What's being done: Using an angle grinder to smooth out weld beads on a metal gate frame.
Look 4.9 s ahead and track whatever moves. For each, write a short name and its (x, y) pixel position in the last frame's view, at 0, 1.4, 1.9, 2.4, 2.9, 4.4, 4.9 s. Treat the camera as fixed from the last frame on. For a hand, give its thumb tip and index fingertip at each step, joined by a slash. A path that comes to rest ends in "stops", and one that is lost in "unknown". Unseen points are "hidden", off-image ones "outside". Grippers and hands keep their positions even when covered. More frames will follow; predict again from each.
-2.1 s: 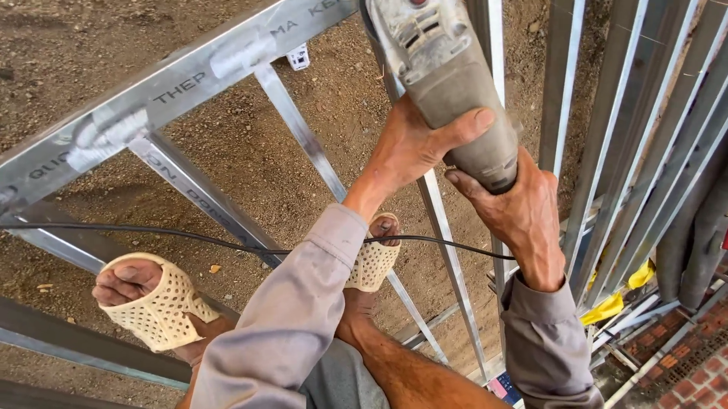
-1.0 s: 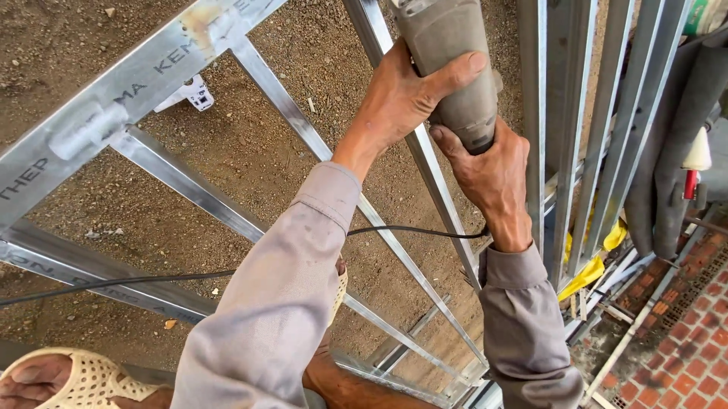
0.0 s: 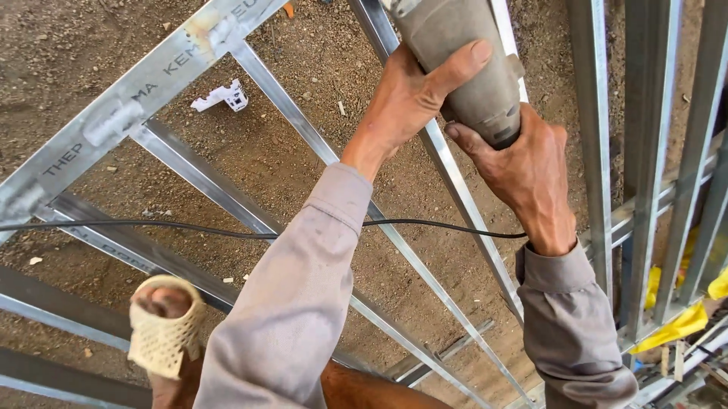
grey corded angle grinder: (453, 40) (453, 47) (456, 51) (454, 54) (451, 50) (447, 50) (452, 13)
left hand: (486, 52)/(483, 32) (476, 58)/(471, 40) (476, 61)/(477, 40) (470, 71)/(473, 45) (468, 61)/(479, 48) (470, 74)/(480, 48) (487, 31)/(470, 21)
right hand: (447, 133)/(493, 129) (453, 150)/(516, 146) (455, 143)/(515, 132) (456, 151)/(518, 132) (457, 145)/(518, 134) (459, 152)/(519, 131) (453, 127)/(500, 120)

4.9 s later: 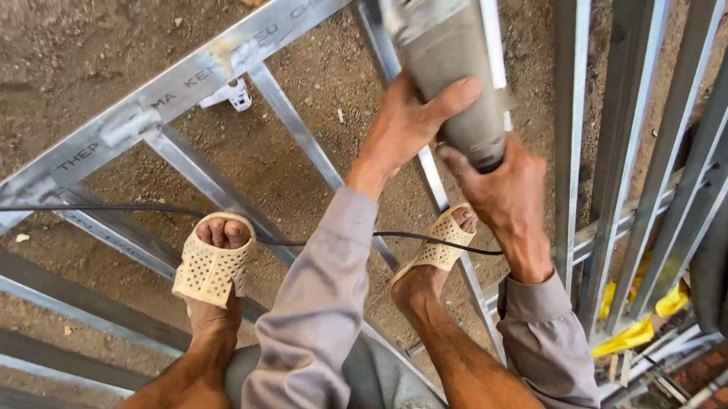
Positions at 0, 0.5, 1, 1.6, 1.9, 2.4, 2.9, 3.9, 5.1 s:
grey corded angle grinder: (448, 59) (532, 7) (542, 2) outside stops
left hand: (475, 92)/(464, 66) (583, 43)/(550, 18) (587, 30)/(562, 1) (588, 29)/outside (586, 28)/outside (590, 28)/(584, 1) (583, 32)/outside (587, 34)/(577, 3) (585, 32)/(582, 2)
right hand: (440, 156)/(482, 152) (511, 114)/(540, 118) (526, 101)/(572, 88) (531, 96)/(577, 93) (530, 95)/(576, 100) (534, 94)/(583, 99) (532, 100)/(583, 101) (536, 101)/(583, 108) (537, 99)/(592, 115)

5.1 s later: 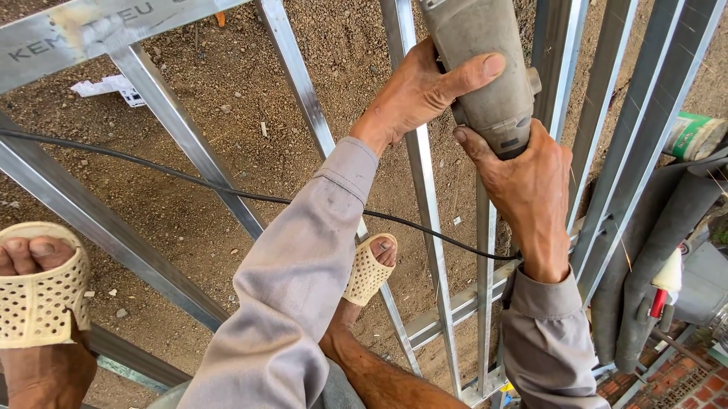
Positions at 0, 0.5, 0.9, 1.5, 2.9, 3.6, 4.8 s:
grey corded angle grinder: (473, 36) (473, 37) (470, 34) (471, 34) (501, 14) (609, 61) (612, 52)
left hand: (496, 65)/(499, 43) (493, 67)/(493, 42) (490, 65)/(494, 40) (491, 62)/(492, 37) (534, 50)/(510, 22) (703, 99)/(614, 47) outside/(656, 46)
right hand: (456, 130)/(507, 153) (455, 135)/(505, 147) (454, 135)/(502, 141) (453, 133)/(502, 144) (472, 113)/(511, 141) (556, 151)/(579, 149) (593, 174)/(648, 157)

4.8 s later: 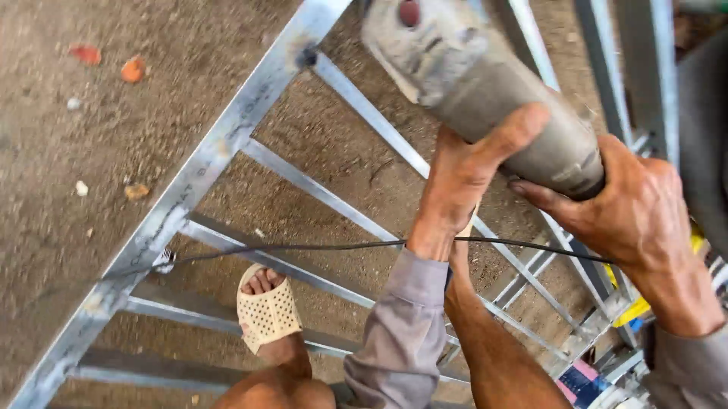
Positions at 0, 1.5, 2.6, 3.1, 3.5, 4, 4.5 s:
grey corded angle grinder: (478, 93) (404, 72) (413, 69) (414, 70) (423, 68) stops
left hand: (534, 122)/(512, 79) (434, 92)/(427, 76) (432, 98)/(439, 71) (425, 105)/(431, 67) (449, 102)/(430, 65) (446, 100)/(425, 64) (446, 104)/(424, 64)
right hand: (522, 195)/(585, 145) (437, 147)/(482, 120) (440, 152)/(486, 133) (443, 152)/(489, 133) (448, 151)/(496, 137) stops

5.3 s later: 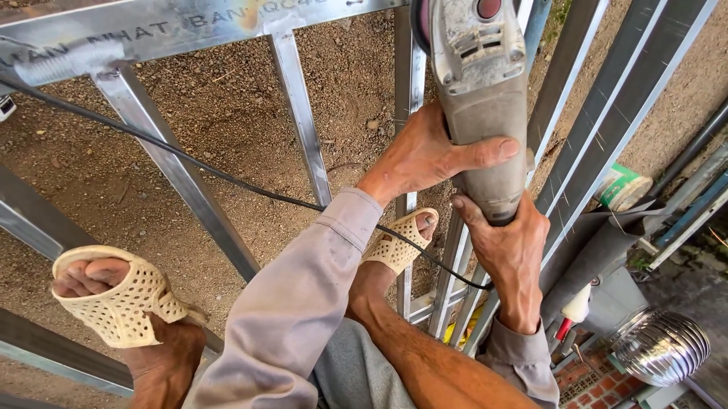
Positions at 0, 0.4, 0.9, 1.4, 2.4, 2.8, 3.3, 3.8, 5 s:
grey corded angle grinder: (482, 106) (491, 100) (493, 95) (483, 98) (486, 94) (483, 96) (573, 90) (567, 73) (569, 74)
left hand: (513, 156)/(491, 102) (515, 155)/(495, 103) (518, 152)/(497, 101) (515, 149)/(496, 92) (523, 153)/(503, 101) (529, 147)/(510, 95) (606, 134)/(581, 106) (609, 106)/(568, 89) (612, 111)/(575, 97)
right hand: (453, 194)/(492, 206) (459, 193)/(495, 206) (458, 189)/(497, 203) (452, 193)/(495, 199) (460, 187)/(496, 195) (458, 186)/(497, 194) (515, 172)/(529, 196) (518, 157)/(534, 185) (520, 159)/(541, 189)

